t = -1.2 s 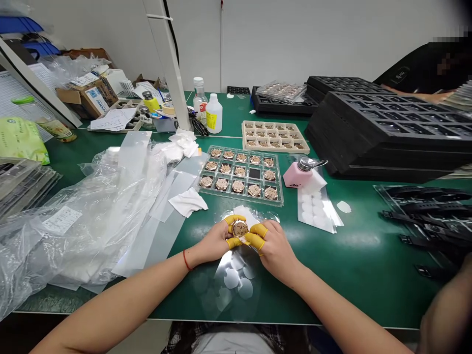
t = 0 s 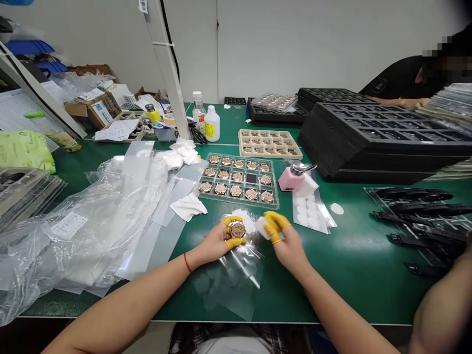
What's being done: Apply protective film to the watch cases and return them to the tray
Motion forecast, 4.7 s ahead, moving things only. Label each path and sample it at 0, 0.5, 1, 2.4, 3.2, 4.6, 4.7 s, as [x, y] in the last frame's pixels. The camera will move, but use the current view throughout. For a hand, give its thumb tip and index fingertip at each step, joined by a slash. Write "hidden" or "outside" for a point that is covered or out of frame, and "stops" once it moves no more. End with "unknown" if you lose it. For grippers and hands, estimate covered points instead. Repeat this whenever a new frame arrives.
rose gold watch case: [237, 230] [236, 228] [241, 203] [253, 179] stops
rose gold watch case: [237, 177] [237, 177] [237, 177] [225, 219] [229, 227] [224, 216] [225, 218]
white and yellow scraper pad: [263, 227] [273, 222] stops
small white wiping cloth: [243, 216] [243, 216] [243, 216] hidden [229, 228] [238, 207] [238, 207]
clear sheet of round protective films: [236, 279] [236, 279] [236, 279] [236, 279] [236, 279] [236, 251] [237, 254]
left hand: [247, 242]/[244, 223] [239, 233]/[243, 214] [228, 215]/[239, 217] [236, 236]/[227, 205] [240, 237]/[241, 220] [231, 223]/[229, 206] [232, 224]/[231, 208]
right hand: [267, 227]/[262, 216] [239, 228]/[237, 210] [245, 199]/[243, 192] [222, 216]/[226, 216] [235, 229]/[232, 231] [243, 226]/[238, 221] [244, 225]/[240, 225]

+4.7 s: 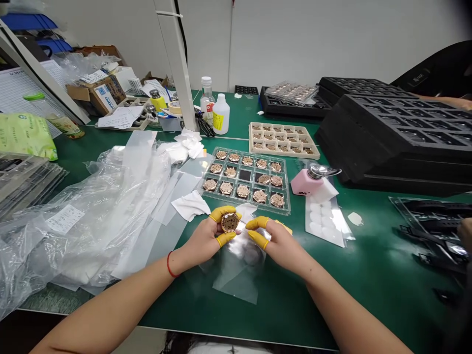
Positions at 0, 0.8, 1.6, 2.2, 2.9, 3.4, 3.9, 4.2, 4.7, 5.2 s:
rose gold watch case: [229, 223] [237, 236] [237, 236] [241, 234] [240, 235] [240, 234] [241, 235] [241, 235] [242, 234] [244, 174]
white and yellow scraper pad: [284, 228] [284, 228] [284, 228] [275, 233] [249, 234] [250, 238] [249, 237] [252, 246] [276, 227] [276, 227]
clear sheet of round protective films: [241, 265] [242, 287] stops
left hand: [238, 233]/[237, 213] [246, 250]/[249, 226] [246, 249]/[246, 225] [249, 247]/[246, 225] [247, 245]/[248, 226] [248, 246]/[248, 226] [250, 251]/[252, 230] [250, 252]/[251, 230] [251, 251]/[250, 221] [238, 238]/[242, 220]
right hand: [251, 234]/[246, 232] [242, 232]/[243, 239] [246, 232]/[243, 233] [282, 235]/[279, 230] [253, 236]/[249, 236] [258, 243]/[250, 240] [263, 239]/[251, 238] [262, 248]/[250, 249] [250, 227]/[248, 210] [257, 168]/[257, 166]

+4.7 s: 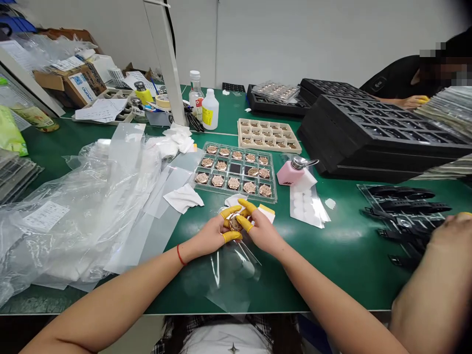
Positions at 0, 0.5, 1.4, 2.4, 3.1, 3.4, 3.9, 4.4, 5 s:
rose gold watch case: [235, 222] [235, 167] stops
rose gold watch case: [221, 165] [221, 165] [220, 165] [216, 211] [217, 217] [210, 205] [212, 208] [216, 212] [221, 219]
small white wiping cloth: [235, 201] [235, 201] [235, 201] hidden [217, 223] [230, 205] stops
clear sheet of round protective films: [232, 273] [232, 273] [232, 273] [232, 273] [232, 273] [232, 273] [227, 240] [226, 236] [227, 259]
left hand: [243, 234]/[242, 208] [232, 224]/[234, 208] [254, 273]/[286, 285] [223, 226]/[221, 202] [225, 229]/[227, 210] [218, 217]/[213, 198] [219, 219]/[215, 198] [221, 223]/[221, 203] [227, 230]/[227, 209]
right hand: [242, 214]/[239, 200] [246, 161]/[246, 159] [221, 168]/[220, 162] [230, 202]/[229, 202] [222, 216]/[217, 218] [229, 217]/[228, 201] [226, 219]/[221, 206] [237, 218]/[236, 222] [228, 214]/[228, 220]

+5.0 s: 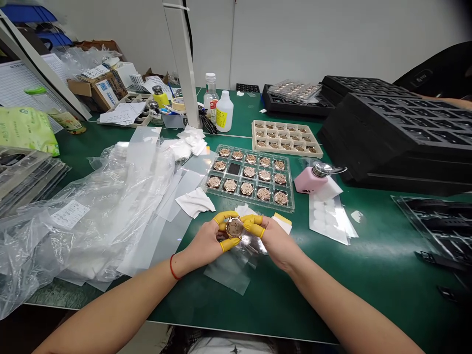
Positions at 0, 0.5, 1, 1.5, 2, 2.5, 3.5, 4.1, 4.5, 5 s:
rose gold watch case: [235, 228] [236, 230] [236, 232] [240, 232] [240, 232] [239, 232] [241, 232] [240, 233] [241, 231] [235, 168]
white and yellow scraper pad: [282, 223] [282, 223] [282, 223] [281, 222] [250, 235] [249, 230] [248, 243] [253, 225] [264, 220] [276, 221]
left hand: [240, 241]/[240, 217] [242, 244]/[243, 219] [242, 244]/[244, 219] [248, 246]/[245, 223] [248, 245]/[247, 225] [248, 243]/[249, 224] [250, 246]/[250, 226] [249, 244]/[248, 223] [247, 245]/[247, 220] [240, 232]/[237, 211]
right hand: [242, 224]/[242, 230] [241, 228]/[243, 233] [241, 229]/[244, 234] [278, 226]/[278, 216] [255, 239]/[249, 235] [254, 230]/[246, 228] [258, 243]/[248, 244] [258, 223]/[251, 218] [261, 221]/[255, 211] [237, 159]/[236, 160]

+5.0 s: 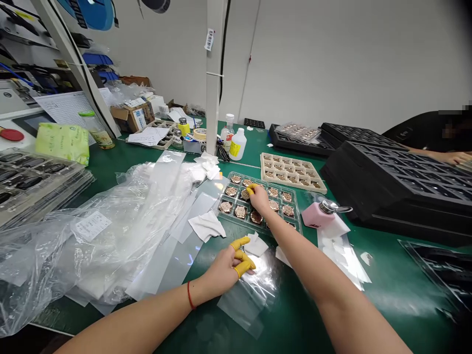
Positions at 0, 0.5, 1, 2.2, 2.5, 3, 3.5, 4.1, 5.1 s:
rose gold watch case: [231, 192] [230, 190] [248, 256] [244, 254] [244, 254] [241, 245] [242, 248] [247, 253] [248, 258]
small white wiping cloth: [255, 244] [255, 244] hidden [252, 254] [253, 253] [262, 237] stops
clear sheet of round protective films: [249, 299] [249, 299] [249, 299] [249, 299] [249, 299] [254, 276] [259, 278] [273, 291] [273, 291]
left hand: [255, 262]/[250, 239] [251, 261]/[250, 243] [257, 270]/[253, 238] [253, 269]/[251, 246] [253, 267]/[251, 245] [250, 256]/[243, 235] [251, 260]/[246, 240] [253, 267]/[250, 242] [254, 272]/[253, 246]
right hand: [250, 188]/[248, 188] [232, 192]/[229, 191] [250, 251]/[252, 252] [251, 256]/[245, 255] [251, 257]/[245, 256] [257, 261]/[254, 244] [259, 258]/[255, 257] [258, 253]/[262, 260] [255, 256]/[255, 258]

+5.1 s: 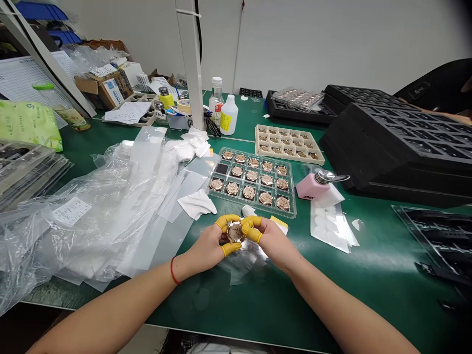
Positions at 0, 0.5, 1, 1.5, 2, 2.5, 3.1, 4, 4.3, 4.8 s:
white and yellow scraper pad: [280, 225] [275, 225] [267, 218] [246, 229] [253, 221] [242, 230] [244, 229] [244, 237] [254, 241] [256, 224]
left hand: [241, 245]/[241, 221] [242, 246]/[239, 220] [248, 245]/[245, 223] [247, 241]/[247, 223] [249, 242]/[247, 221] [252, 241]/[251, 223] [251, 244]/[251, 224] stops
right hand: [242, 231]/[242, 233] [270, 225]/[270, 223] [272, 227]/[269, 225] [249, 230]/[246, 233] [258, 223]/[252, 224] [247, 235]/[241, 235] [253, 232]/[243, 230] [248, 238]/[240, 239] [257, 242]/[249, 241] [260, 224]/[253, 220]

